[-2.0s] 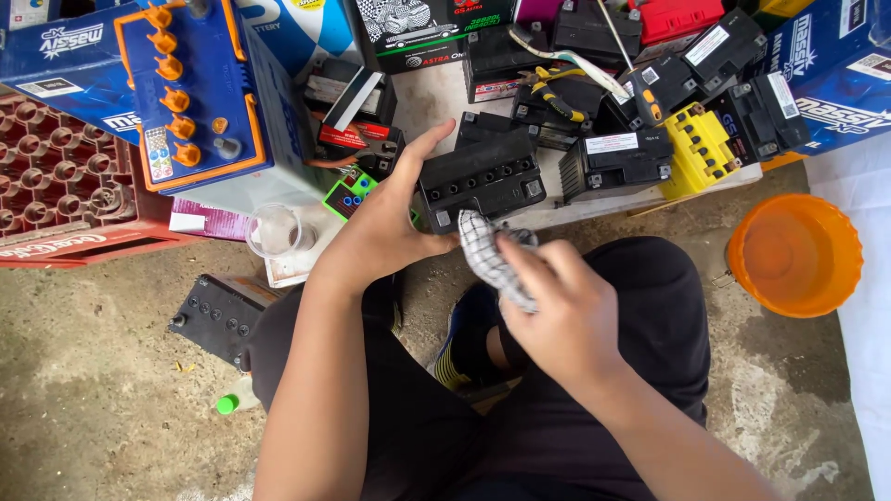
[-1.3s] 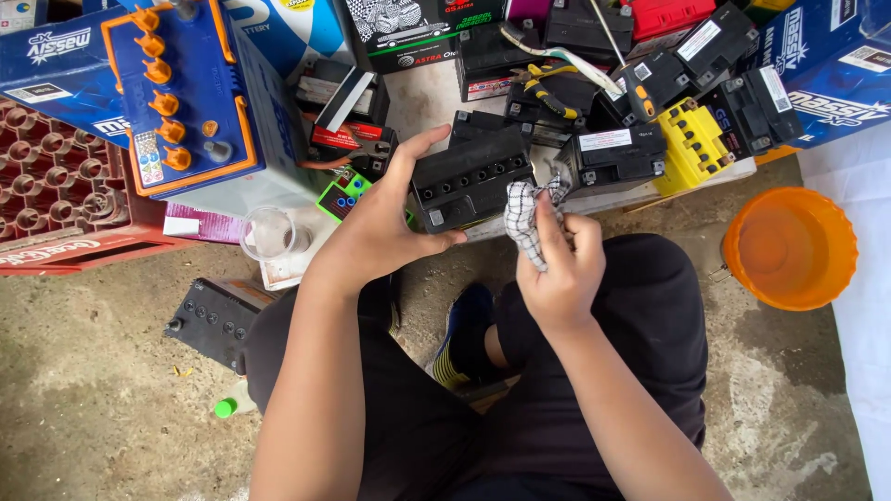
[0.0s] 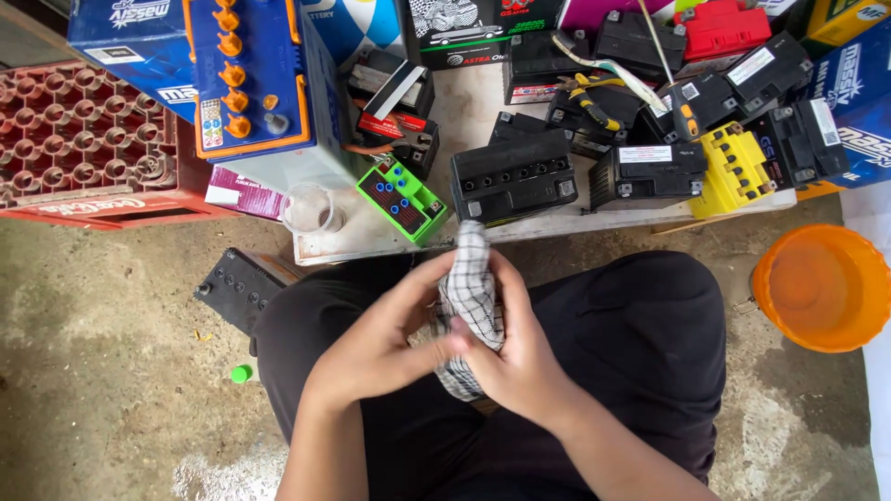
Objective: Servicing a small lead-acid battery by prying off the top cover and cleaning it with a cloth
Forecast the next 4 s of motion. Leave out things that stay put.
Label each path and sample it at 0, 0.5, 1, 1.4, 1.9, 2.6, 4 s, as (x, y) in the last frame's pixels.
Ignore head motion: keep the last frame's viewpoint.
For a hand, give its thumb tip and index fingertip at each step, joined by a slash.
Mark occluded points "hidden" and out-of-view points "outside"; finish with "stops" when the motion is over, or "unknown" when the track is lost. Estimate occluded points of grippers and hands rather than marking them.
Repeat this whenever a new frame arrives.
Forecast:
small black lead-acid battery: (514, 178) (514, 178) (501, 183) (504, 184) (498, 183) (499, 183) (498, 166)
white checkered cloth: (471, 306) (440, 227) (459, 209) (462, 217) (453, 221) (443, 190) (470, 213)
left hand: (461, 343)/(461, 255) (452, 276)/(424, 205) (453, 207)/(442, 166) (452, 232)/(450, 178) (461, 246)/(450, 195) (463, 244)/(451, 190) (491, 268)/(497, 206)
right hand: (456, 329)/(484, 255) (427, 279)/(432, 238) (518, 127)/(504, 105) (527, 129)/(505, 131) (531, 126)/(504, 135) (531, 124)/(507, 137) (534, 129)/(517, 137)

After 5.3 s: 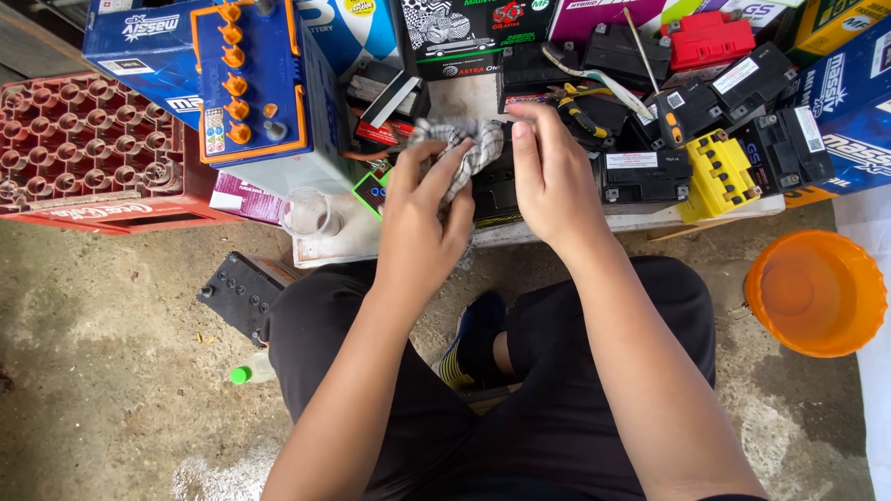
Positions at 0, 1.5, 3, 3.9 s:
small black lead-acid battery: (494, 189) (455, 174) (462, 182) (483, 179)
white checkered cloth: (462, 153) (478, 195) (481, 204) (523, 212)
left hand: (465, 186)/(468, 142) (485, 219)/(452, 124) (482, 224)/(460, 140) (496, 228)/(463, 143)
right hand: (522, 125)/(510, 109) (453, 182)/(479, 126) (471, 139)/(484, 116) (513, 170)/(532, 156)

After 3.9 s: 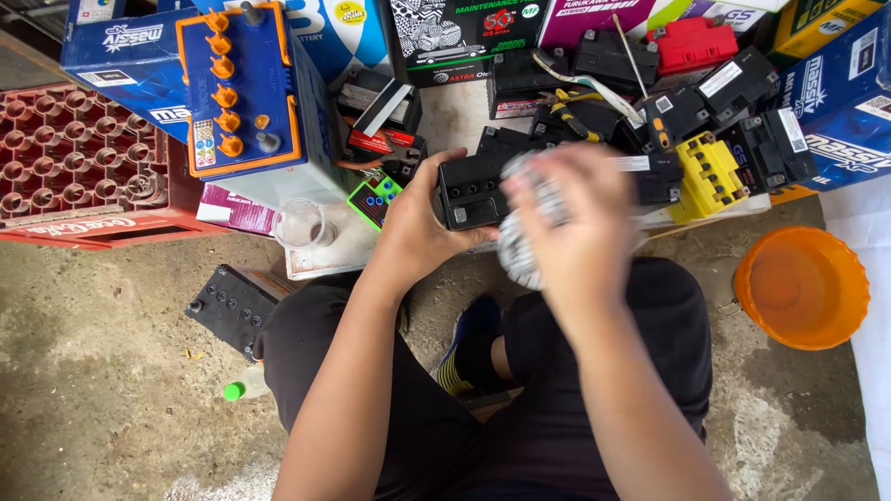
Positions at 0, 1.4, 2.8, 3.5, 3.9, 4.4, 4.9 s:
small black lead-acid battery: (483, 189) (500, 187) (512, 187) (445, 203) (478, 193) (488, 196) (489, 191)
white checkered cloth: (526, 223) (534, 255) (586, 208) (481, 195) (525, 198) (549, 227) (511, 269)
left hand: (498, 238)/(462, 154) (501, 241)/(463, 148) (523, 235)/(485, 143) (480, 242)/(448, 159) (492, 242)/(454, 151) stops
right hand: (516, 181)/(535, 166) (558, 210)/(545, 204) (596, 166)/(593, 142) (458, 193)/(459, 172) (512, 171)/(513, 157) (547, 170)/(545, 159) (539, 214)/(532, 204)

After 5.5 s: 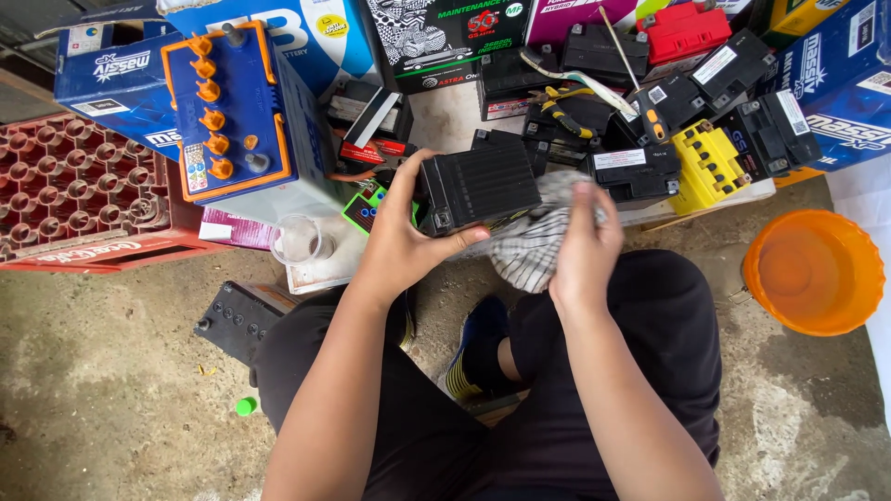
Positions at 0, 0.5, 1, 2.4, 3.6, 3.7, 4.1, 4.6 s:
small black lead-acid battery: (479, 188) (463, 194) (466, 191) (500, 182) (474, 202) (483, 196) (504, 188) (503, 188)
white checkered cloth: (540, 237) (503, 210) (512, 201) (531, 235) (518, 193) (534, 198) (577, 222) (556, 219)
left hand: (484, 239)/(434, 152) (491, 237)/(464, 144) (503, 236)/(474, 135) (512, 234)/(492, 130) (501, 245)/(485, 150) (508, 246)/(492, 146) (511, 239)/(490, 135) (510, 241)/(492, 134)
right hand: (586, 182)/(577, 179) (489, 181)/(483, 162) (492, 186)/(487, 167) (529, 216)/(527, 188) (493, 158)/(490, 137) (514, 153)/(517, 135) (603, 160)/(598, 149) (556, 157)/(559, 144)

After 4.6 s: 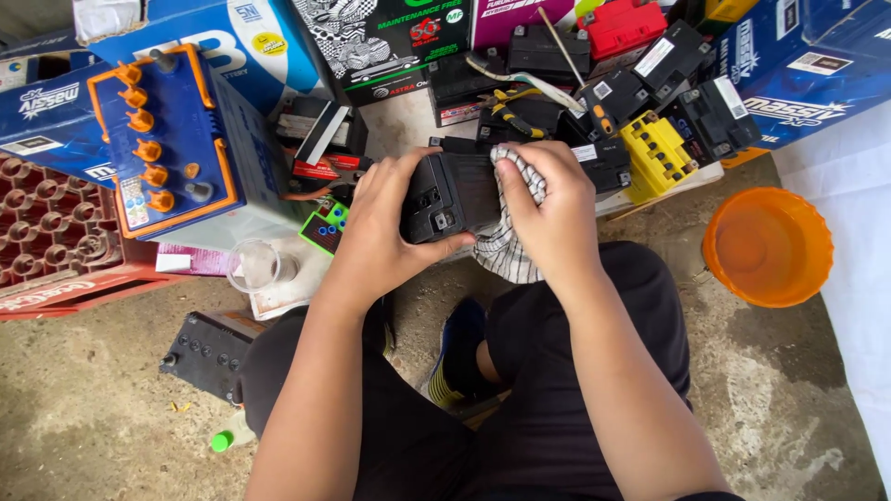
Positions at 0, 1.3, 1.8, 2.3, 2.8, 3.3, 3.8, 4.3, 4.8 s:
white checkered cloth: (510, 223) (509, 219) (513, 230) (498, 221) (493, 223) (494, 220) (506, 225) (493, 216) (492, 235)
left hand: (468, 248)/(436, 144) (474, 254)/(451, 150) (472, 251)/(449, 149) (470, 251)/(451, 152) (470, 255)/(454, 156) (472, 255)/(461, 156) (477, 255)/(466, 154) (470, 258)/(457, 158) (470, 251)/(450, 152)
right hand: (503, 161)/(505, 148) (491, 181)/(490, 162) (511, 167)/(512, 156) (480, 168)/(481, 150) (474, 171)/(469, 153) (472, 184)/(468, 162) (493, 189)/(493, 169) (476, 160)/(477, 143) (476, 195)/(473, 179)

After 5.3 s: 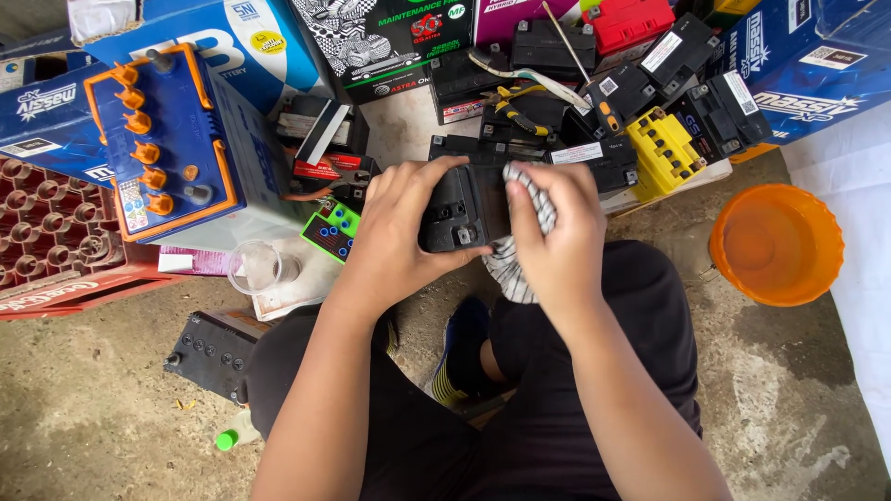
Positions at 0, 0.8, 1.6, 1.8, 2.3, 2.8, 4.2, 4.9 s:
small black lead-acid battery: (465, 206) (465, 202) (462, 198) (445, 203) (463, 199) (454, 207) stops
white checkered cloth: (518, 237) (516, 244) (508, 253) (493, 238) (514, 241) (502, 224) (493, 251) (511, 243)
left hand: (480, 259)/(464, 154) (480, 255)/(456, 148) (479, 252)/(451, 147) (472, 250)/(446, 150) (480, 252)/(453, 147) (474, 255)/(452, 154) stops
right hand: (516, 182)/(517, 169) (512, 190)/(512, 175) (496, 213)/(496, 191) (475, 180)/(474, 161) (514, 178)/(514, 162) (493, 144)/(500, 132) (480, 212)/(474, 189) (513, 178)/(509, 162)

